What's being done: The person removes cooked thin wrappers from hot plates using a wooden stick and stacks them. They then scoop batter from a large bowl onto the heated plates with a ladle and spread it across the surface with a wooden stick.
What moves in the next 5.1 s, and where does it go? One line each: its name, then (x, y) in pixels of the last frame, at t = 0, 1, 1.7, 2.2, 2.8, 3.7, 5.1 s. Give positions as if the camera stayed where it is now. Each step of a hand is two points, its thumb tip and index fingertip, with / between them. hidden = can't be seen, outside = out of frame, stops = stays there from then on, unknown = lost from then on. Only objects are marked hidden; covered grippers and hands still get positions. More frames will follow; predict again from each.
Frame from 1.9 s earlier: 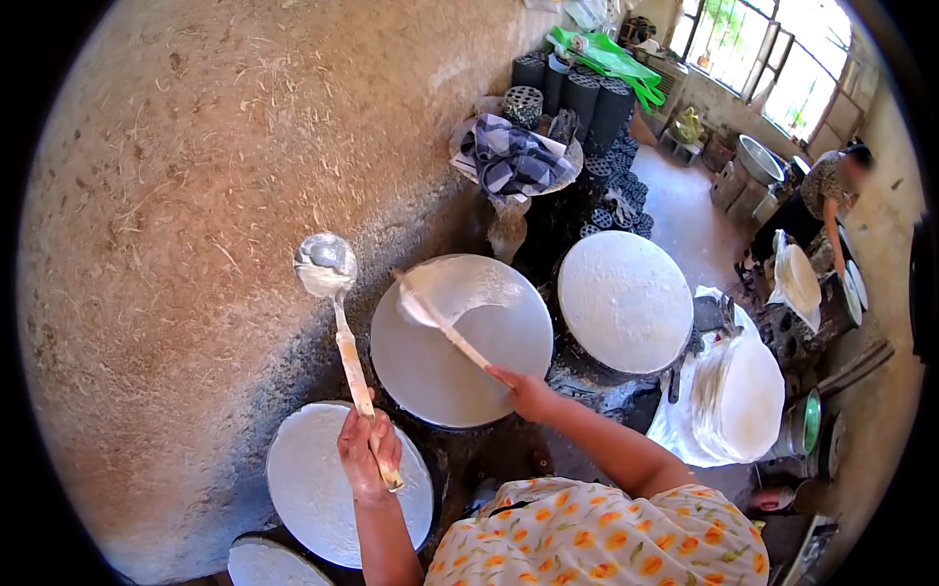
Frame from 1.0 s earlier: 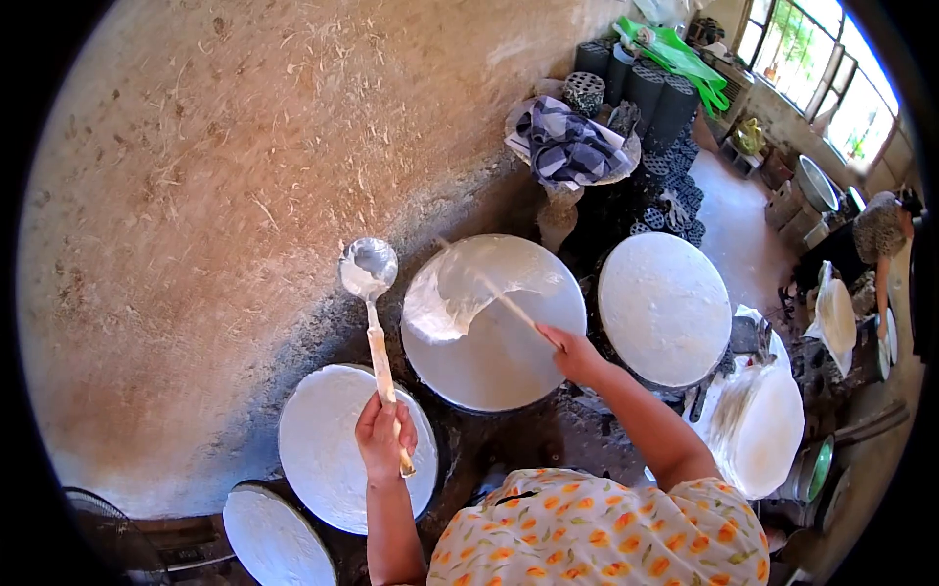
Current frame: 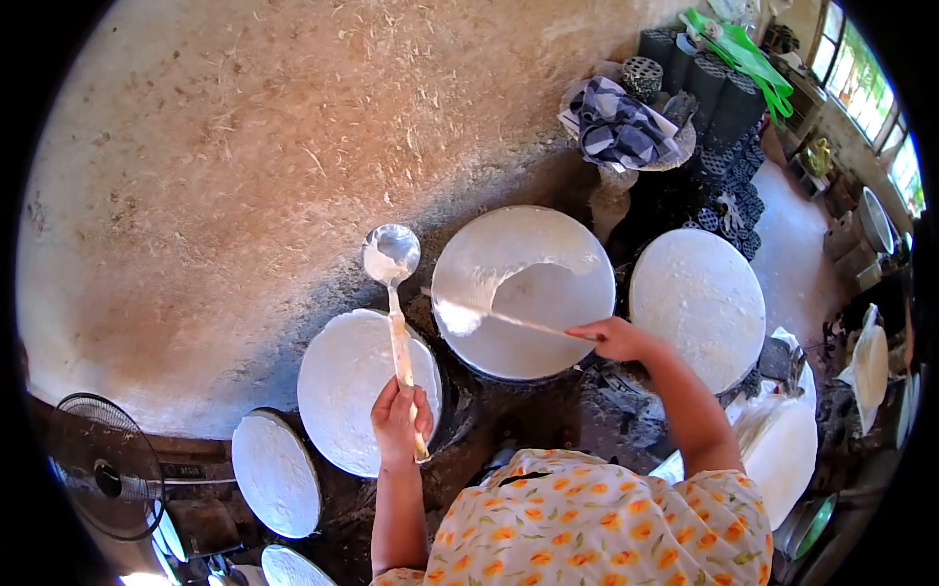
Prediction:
metal ladle with wooden handle: (399, 334) (418, 392) (380, 413) (406, 401) (438, 376) (433, 385) (425, 402)
long flat wooden stick: (518, 321) (570, 374) (499, 398) (594, 383) (605, 344) (580, 328) (583, 352)
left hand: (406, 388)/(416, 385) (424, 442)/(433, 442) (378, 460)/(385, 467) (400, 453)/(407, 458) (432, 436)/(437, 444) (429, 449)/(437, 453) (421, 453)/(430, 462)
right hand: (602, 344)/(571, 332) (654, 414)/(634, 402) (534, 467)/(524, 443) (599, 460)/(596, 433) (616, 411)/(612, 388) (607, 391)/(599, 359) (608, 413)/(596, 383)

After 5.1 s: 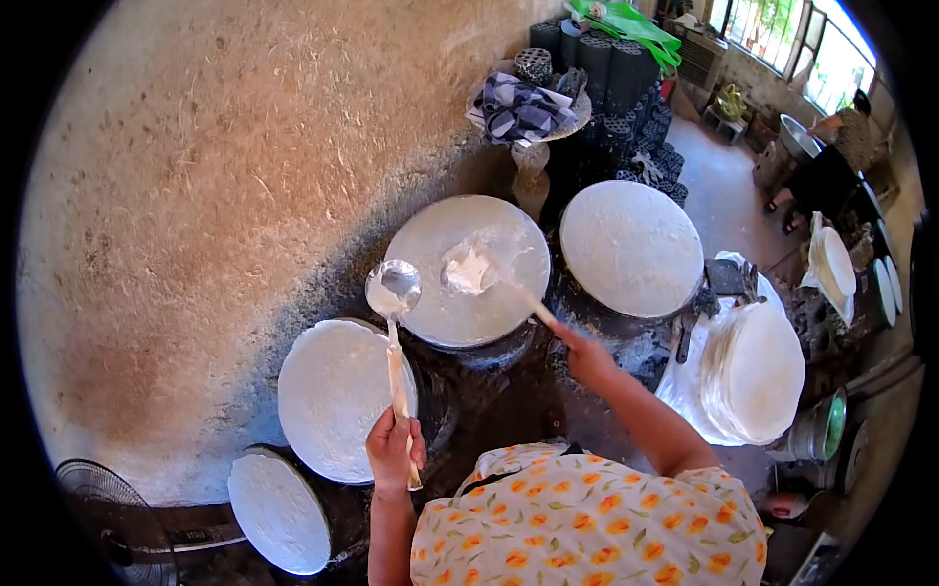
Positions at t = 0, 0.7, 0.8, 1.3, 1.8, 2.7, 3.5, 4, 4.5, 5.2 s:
metal ladle with wooden handle: (396, 366) (416, 342) (422, 336) (445, 341) (416, 390) (302, 434) outside outside hidden hidden
long flat wooden stick: (531, 302) (508, 313) (528, 318) (548, 312) (481, 323) (539, 292) (343, 506) (359, 560) (466, 399) (502, 417)
left hand: (404, 417)/(415, 426) (416, 392)/(424, 400) (418, 384)/(426, 394) (437, 383)/(442, 390) (412, 435)/(424, 424) (322, 505)/(330, 475) outside outside (399, 557)/(401, 557) (410, 431)/(393, 418)
right hand: (573, 352)/(552, 326) (572, 338)/(545, 322) (593, 349)/(564, 334) (598, 373)/(580, 348) (579, 383)/(550, 362) (566, 328)/(548, 296) (419, 505)/(383, 503) (425, 555)/(389, 555) (526, 438)/(497, 404) (593, 421)/(558, 411)

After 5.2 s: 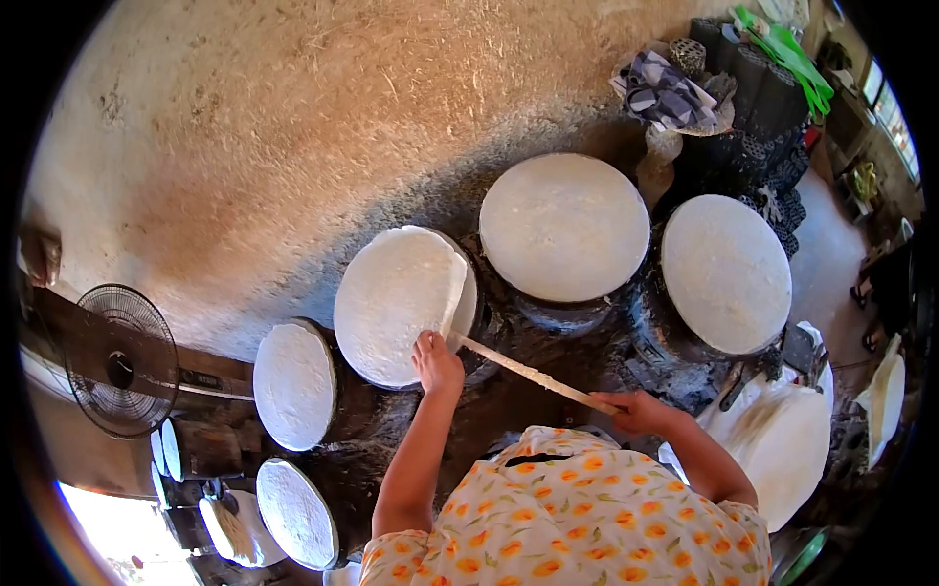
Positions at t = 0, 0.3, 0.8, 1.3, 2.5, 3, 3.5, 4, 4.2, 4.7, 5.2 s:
long flat wooden stick: (538, 378) (543, 375) (556, 372) (725, 451) (739, 405) (466, 429) (335, 500) (331, 507) (332, 512) (328, 526) (323, 531)
thin round white wrapper: (401, 305) (378, 303) (362, 308) (728, 428) (776, 465) stops
left hand: (448, 355)/(439, 337) (412, 340)/(413, 340) (376, 351)/(374, 352) (716, 475)/(709, 476) (626, 455)/(629, 458) (441, 567)/(447, 565) (390, 584)/(390, 583) outside outside outside outside
right hand: (617, 422)/(591, 396) (604, 435)/(588, 407) (584, 469)/(582, 433) (680, 522)/(705, 497) (715, 489)/(732, 462) (559, 476)/(534, 464) (404, 524)/(380, 517) (395, 515)/(372, 514) (393, 510)/(371, 512) (384, 516)/(362, 520) (376, 522)/(353, 529)

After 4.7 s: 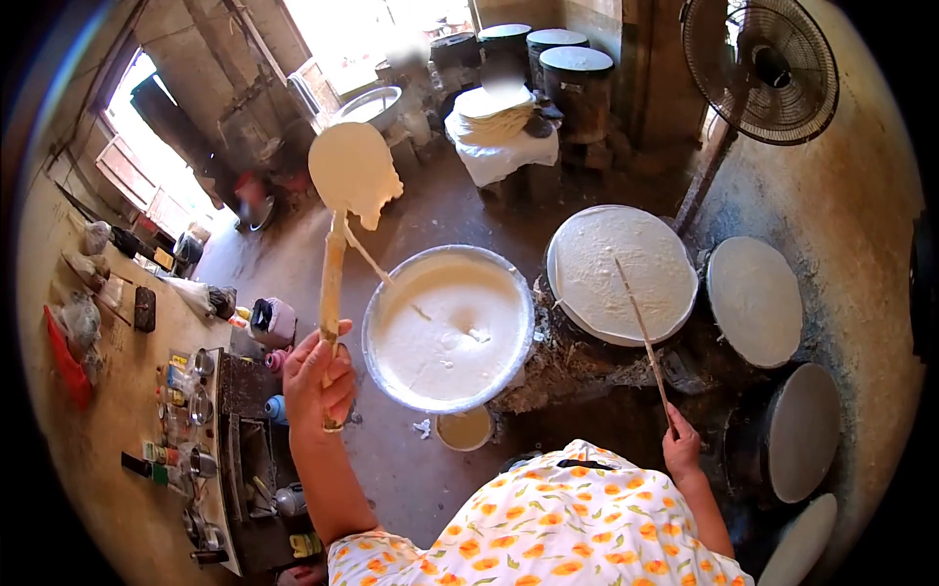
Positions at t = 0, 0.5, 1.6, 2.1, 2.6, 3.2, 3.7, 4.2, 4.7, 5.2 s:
metal ladle with wooden handle: (335, 256) (385, 335) (817, 361) (847, 475) (872, 426) (878, 391) (877, 364) (851, 371) (856, 367) (860, 367)
long flat wooden stick: (647, 343) (641, 335) (785, 398) (799, 511) (799, 505) (823, 460) (812, 469) (820, 459) (810, 427) (807, 428)
left hand: (319, 341)/(343, 324) (376, 393)/(391, 393) (750, 395)/(748, 404) (805, 477)/(803, 480) (832, 415)/(847, 406) (835, 401)/(841, 393) (833, 373)/(836, 380) (803, 383)/(800, 388) (810, 379)/(812, 384) (814, 386)/(815, 392)
right hand: (671, 429)/(671, 405) (670, 423)/(667, 397) (748, 495)/(768, 472) (745, 569)/(768, 554) (741, 563)/(762, 550) (788, 497)/(806, 483) (774, 503)/(791, 493) (785, 498)/(802, 485) (783, 487)/(798, 466) (783, 499)/(796, 478)

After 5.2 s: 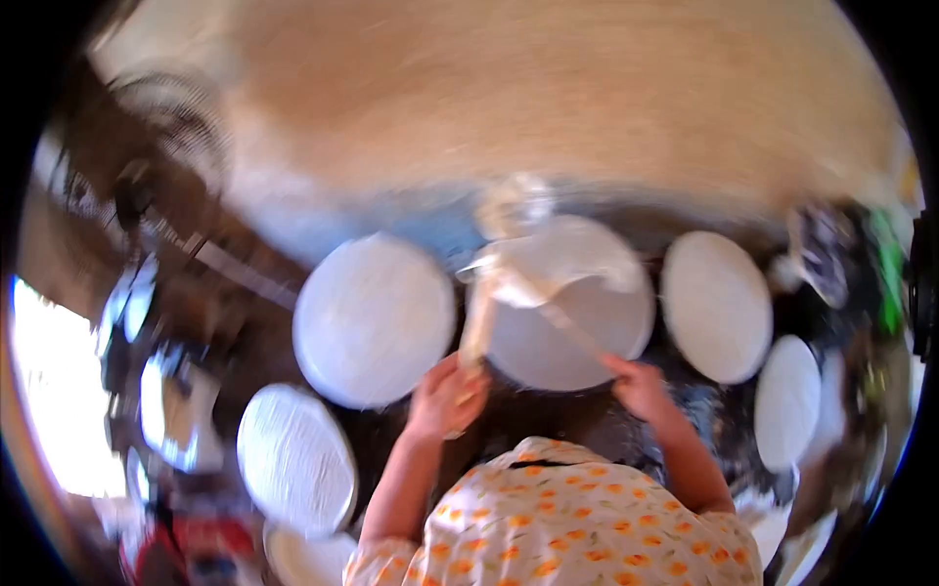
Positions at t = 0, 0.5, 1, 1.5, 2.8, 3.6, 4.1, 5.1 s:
metal ladle with wooden handle: (481, 300) (489, 320) (485, 323) (483, 351) (472, 411) (470, 421) (505, 395) (516, 381)
long flat wooden stick: (555, 314) (583, 305) (593, 302) (567, 332) (565, 384) (631, 380) (639, 363) (608, 331)
left hand: (470, 373)/(481, 368) (494, 394)/(500, 394) (491, 405)/(501, 384) (496, 431)/(504, 409) (461, 476)/(478, 461) (451, 484)/(467, 471) (482, 465)/(499, 451) (501, 459)/(515, 441)
right hand: (624, 385)/(609, 356) (637, 346)/(621, 324) (644, 332)/(623, 309) (650, 349)/(625, 339) (616, 451)/(605, 432) (632, 452)/(634, 428) (645, 432)/(645, 409) (634, 386)/(632, 355)

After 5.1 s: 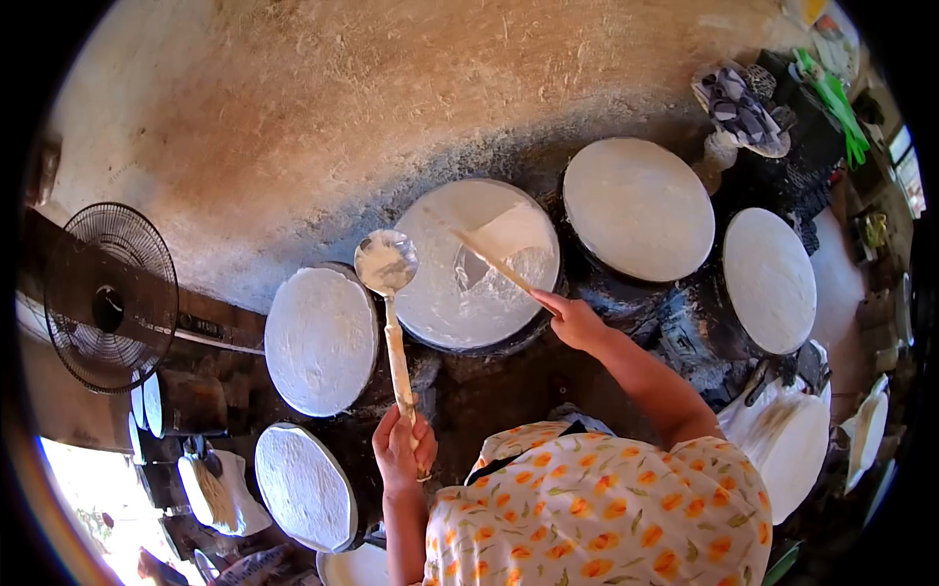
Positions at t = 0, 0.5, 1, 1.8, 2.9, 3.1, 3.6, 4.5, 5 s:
metal ladle with wooden handle: (395, 343) (410, 334) (414, 342) (417, 381) outside outside outside outside outside
long flat wooden stick: (506, 272) (516, 287) (558, 254) (484, 327) (449, 352) (399, 401) (323, 496) (358, 453) (377, 445)
thin round white wrapper: (305, 488) (305, 488) (305, 488) (305, 488) (305, 488) (305, 488) (305, 488) (306, 488) (286, 499)
left hand: (405, 418)/(416, 399) (411, 405)/(428, 390) (417, 405)/(427, 411) (412, 425)/(428, 422) outside outside outside/(436, 583) (351, 520)/(339, 517) (303, 534)/(304, 537)
right hand: (559, 317)/(540, 287) (570, 337)/(551, 310) (586, 306)/(572, 275) (556, 393)/(531, 362) (519, 377)/(489, 363) (489, 416)/(456, 403) (391, 494)/(359, 495) (449, 465)/(416, 459) (473, 478)/(442, 466)

